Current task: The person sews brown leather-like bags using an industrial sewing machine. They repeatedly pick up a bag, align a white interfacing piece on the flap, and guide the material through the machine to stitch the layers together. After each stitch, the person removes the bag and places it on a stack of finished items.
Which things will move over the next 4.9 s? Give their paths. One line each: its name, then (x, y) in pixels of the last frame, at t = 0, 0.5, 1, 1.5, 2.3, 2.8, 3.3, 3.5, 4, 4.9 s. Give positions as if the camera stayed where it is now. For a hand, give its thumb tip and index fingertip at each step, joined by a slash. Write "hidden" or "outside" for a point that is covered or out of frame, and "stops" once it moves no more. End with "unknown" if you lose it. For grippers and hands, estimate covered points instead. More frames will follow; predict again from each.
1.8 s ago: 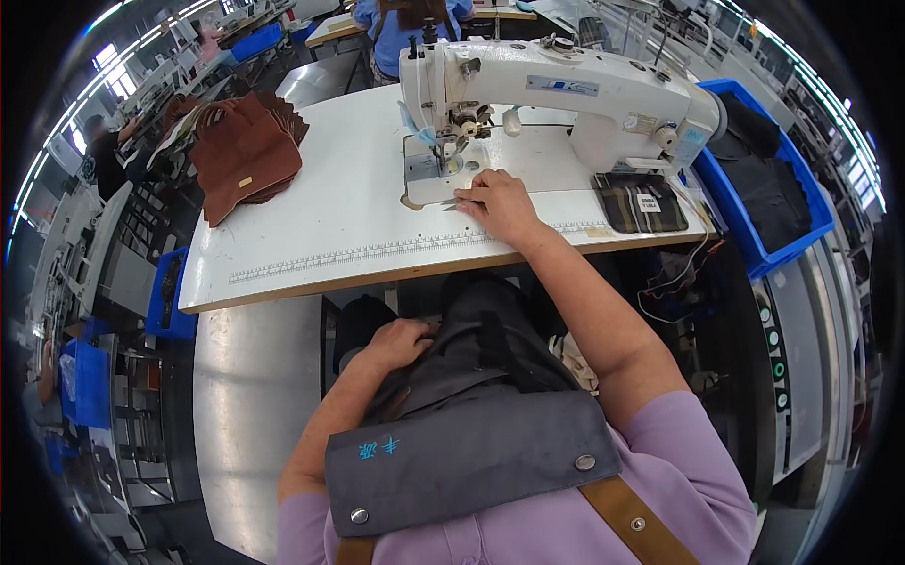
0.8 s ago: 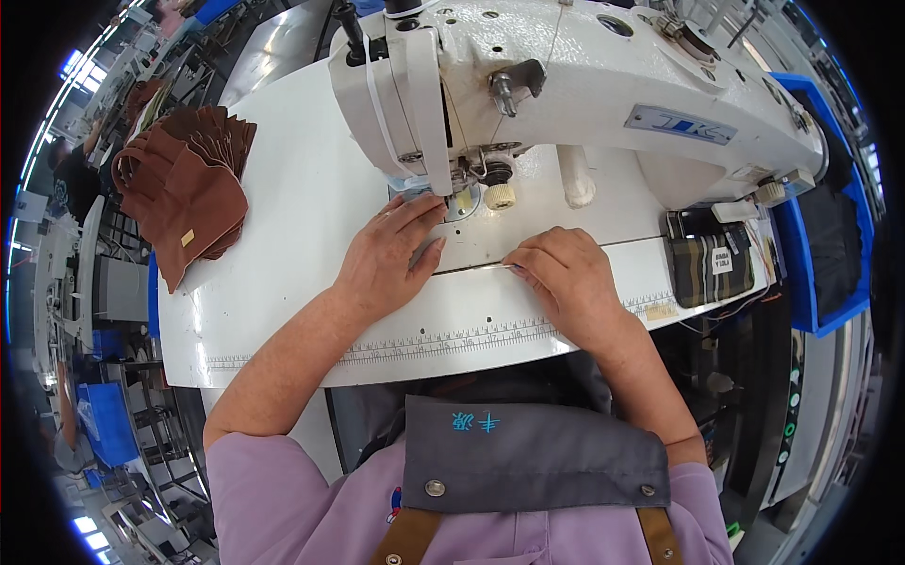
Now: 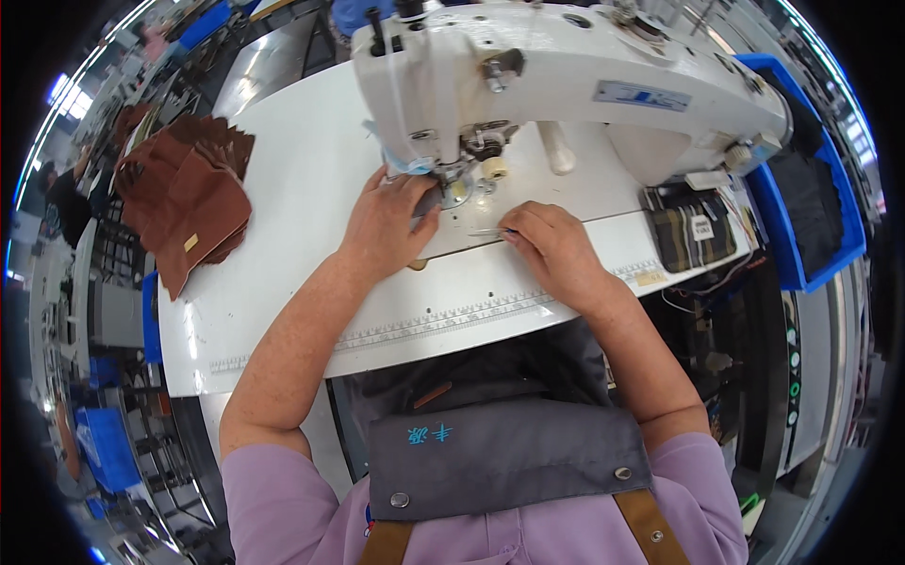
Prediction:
brown leather bag with handle and white interfacing: (188, 206) (188, 206) (188, 206) (188, 206) (188, 206) (181, 212) (177, 209) (176, 215) (164, 230) (161, 203)
blue and green thread snips: (498, 232) (457, 230) (457, 209) (497, 188) (497, 193) (491, 200) (493, 201) (511, 192) (582, 159) (606, 156)
left hand: (429, 211)/(427, 187) (419, 204)/(412, 176) (415, 196)/(405, 187) (416, 184)/(407, 160) (278, 139)/(244, 141) (209, 135)/(180, 162) (183, 170)/(184, 189) (178, 178)/(185, 193) (168, 209)/(179, 206) (168, 207)/(173, 196)
right hand: (504, 240)/(503, 228) (450, 231)/(465, 227) (447, 216)/(451, 206) (464, 183)/(458, 192) (479, 197)/(496, 201) (469, 203)/(490, 207) (474, 201)/(492, 204) (498, 195)/(512, 189) (575, 171)/(584, 154) (597, 173)/(604, 151)

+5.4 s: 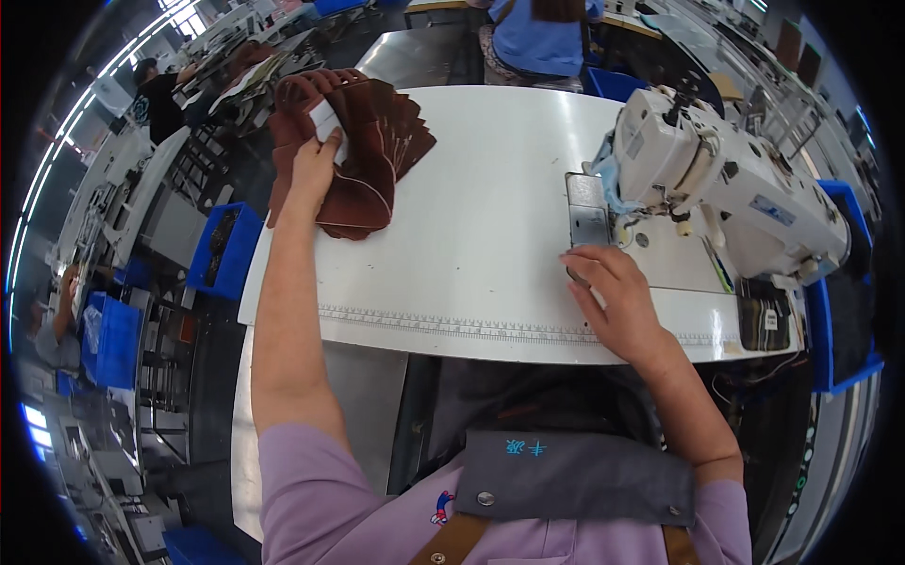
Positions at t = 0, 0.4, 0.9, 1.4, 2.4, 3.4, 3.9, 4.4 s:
brown leather bag with handle and white interfacing: (311, 148) (306, 151) (213, 172) (451, 294) (455, 321) (573, 316) (561, 342) (551, 353)
left hand: (337, 129)/(338, 144) (335, 140)/(340, 149) (161, 147)/(177, 134) (437, 320)/(436, 296) (572, 360)/(552, 316) (593, 411)/(588, 400) (592, 289)/(589, 246) (589, 295)/(573, 239)
right hand: (575, 287)/(568, 261) (378, 184)/(365, 164) (370, 180)/(360, 148) (532, 240)/(508, 202) (526, 341)/(510, 325) (641, 355)/(641, 323) (603, 331)/(605, 286) (590, 281)/(600, 252)

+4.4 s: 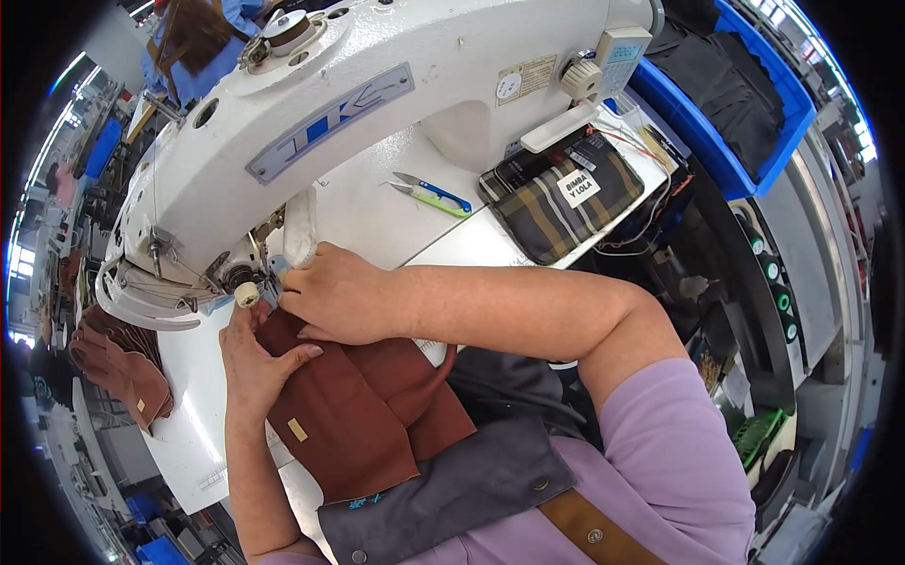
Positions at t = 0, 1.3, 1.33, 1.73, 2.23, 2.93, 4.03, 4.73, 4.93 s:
brown leather bag with handle and white interfacing: (356, 395) (359, 392) (361, 393) (357, 392) (358, 395) (363, 387) (347, 396) (338, 402) (339, 409)
left hand: (318, 348)/(267, 313) (293, 308)/(289, 304) (291, 308)/(287, 304) (293, 310)/(284, 300) (291, 311)/(285, 311) (295, 313)/(286, 314) (302, 312)/(292, 309) (304, 327)/(289, 319) (303, 331)/(295, 322)
right hand: (311, 334)/(296, 303) (302, 303)/(304, 286) (302, 303)/(303, 284) (308, 304)/(310, 283) (307, 308)/(313, 294) (407, 272)/(408, 243) (318, 294)/(328, 280) (321, 316)/(324, 299) (311, 320)/(329, 308)

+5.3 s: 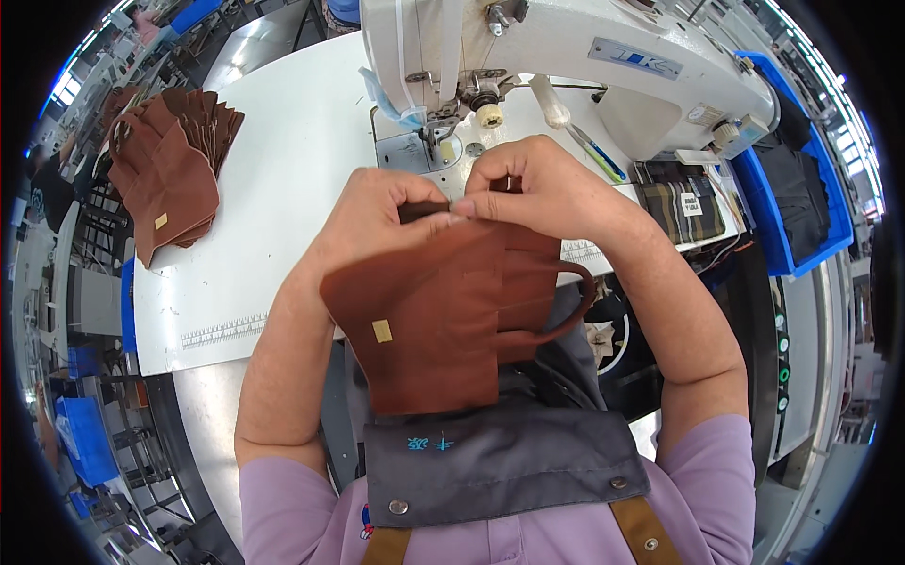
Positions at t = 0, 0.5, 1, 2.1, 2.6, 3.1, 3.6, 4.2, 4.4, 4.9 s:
brown leather bag with handle and white interfacing: (441, 308) (428, 355) (438, 322) (455, 321) (448, 318) (441, 294) (448, 273) stops
left hand: (454, 223)/(441, 223) (434, 319)/(428, 307) (437, 287)/(423, 278) (435, 312)/(424, 310) (433, 292)/(399, 277) (426, 188)/(415, 165) (424, 169)/(420, 160) stops
right hand: (467, 212)/(483, 212) (470, 329)/(471, 298) (488, 284)/(492, 270) (495, 299)/(520, 298) (488, 285)/(506, 277) (465, 186)/(456, 166) (465, 166)/(453, 160) (469, 163)/(454, 156) stops

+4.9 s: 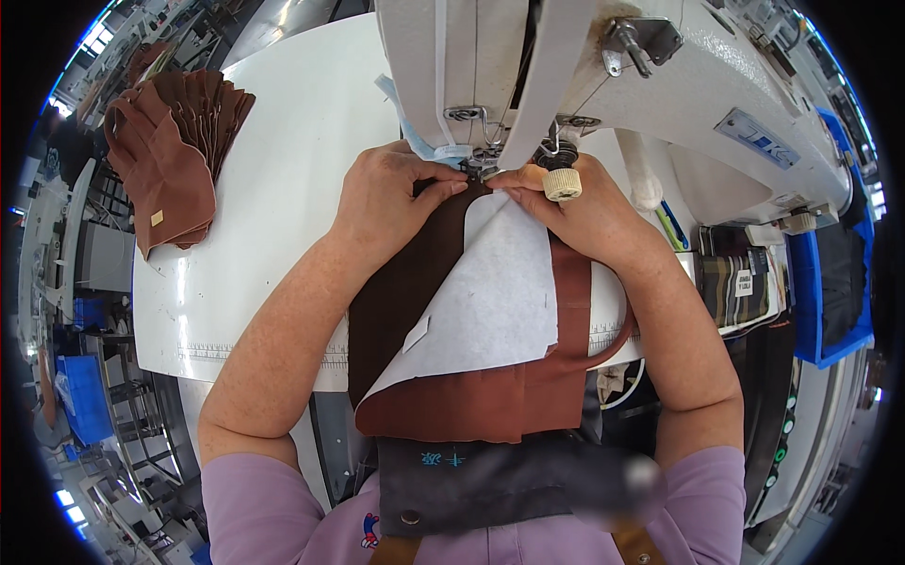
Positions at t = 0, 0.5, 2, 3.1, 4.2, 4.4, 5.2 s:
brown leather bag with handle and white interfacing: (471, 314) (469, 312) (467, 313) (462, 309) (372, 220) (370, 218) (365, 212)
left hand: (452, 189)/(451, 179) (456, 183)/(455, 171) (427, 176)/(430, 162) (451, 181)/(452, 165) (464, 245)/(460, 198) (459, 240)/(458, 201) (452, 218)/(456, 205)
right hand: (512, 189)/(498, 182) (513, 193)/(497, 184) (494, 184)/(491, 180) (509, 186)/(499, 179) (494, 245)/(489, 214) (493, 246)/(489, 216) (488, 229)/(484, 207)

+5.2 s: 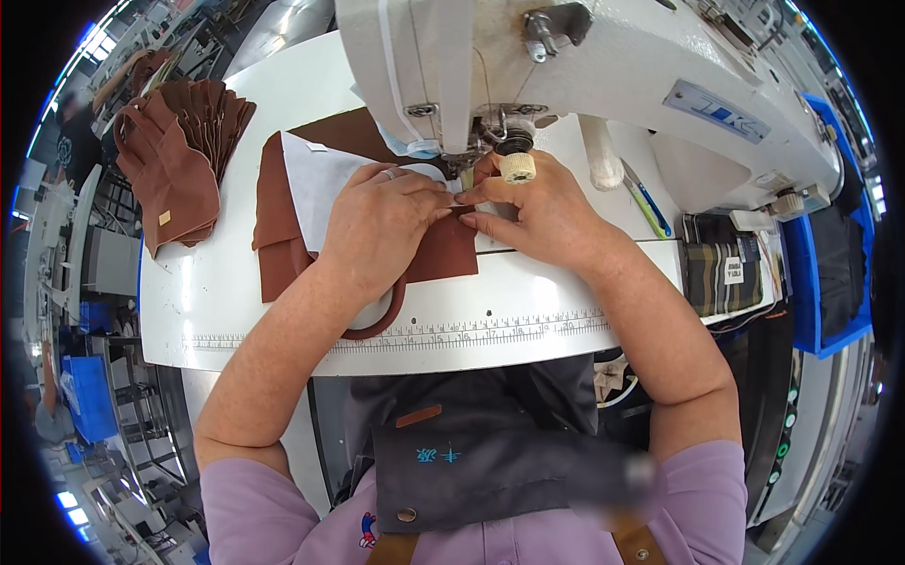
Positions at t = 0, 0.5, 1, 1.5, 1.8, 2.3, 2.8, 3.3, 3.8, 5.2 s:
brown leather bag with handle and white interfacing: (356, 209) (358, 215) (363, 220) (365, 219) (359, 209) (355, 188) (352, 182) (353, 182) (357, 193) (292, 287)
left hand: (437, 213)/(442, 201) (440, 215)/(443, 200) (435, 214)/(444, 204) (442, 236)/(456, 207) (436, 231)/(447, 213) (432, 204)/(444, 184) (434, 196)/(443, 185) (434, 195)/(443, 182) (428, 201)/(439, 186) (187, 233)/(208, 222)
right hand: (472, 223)/(468, 202) (474, 215)/(474, 204) (491, 193)/(494, 184) (488, 209)/(468, 198) (492, 205)/(472, 201) (488, 197)/(480, 178) (510, 153)/(506, 159) (540, 120)/(522, 140) (515, 130)/(505, 158) (480, 196)/(492, 200)

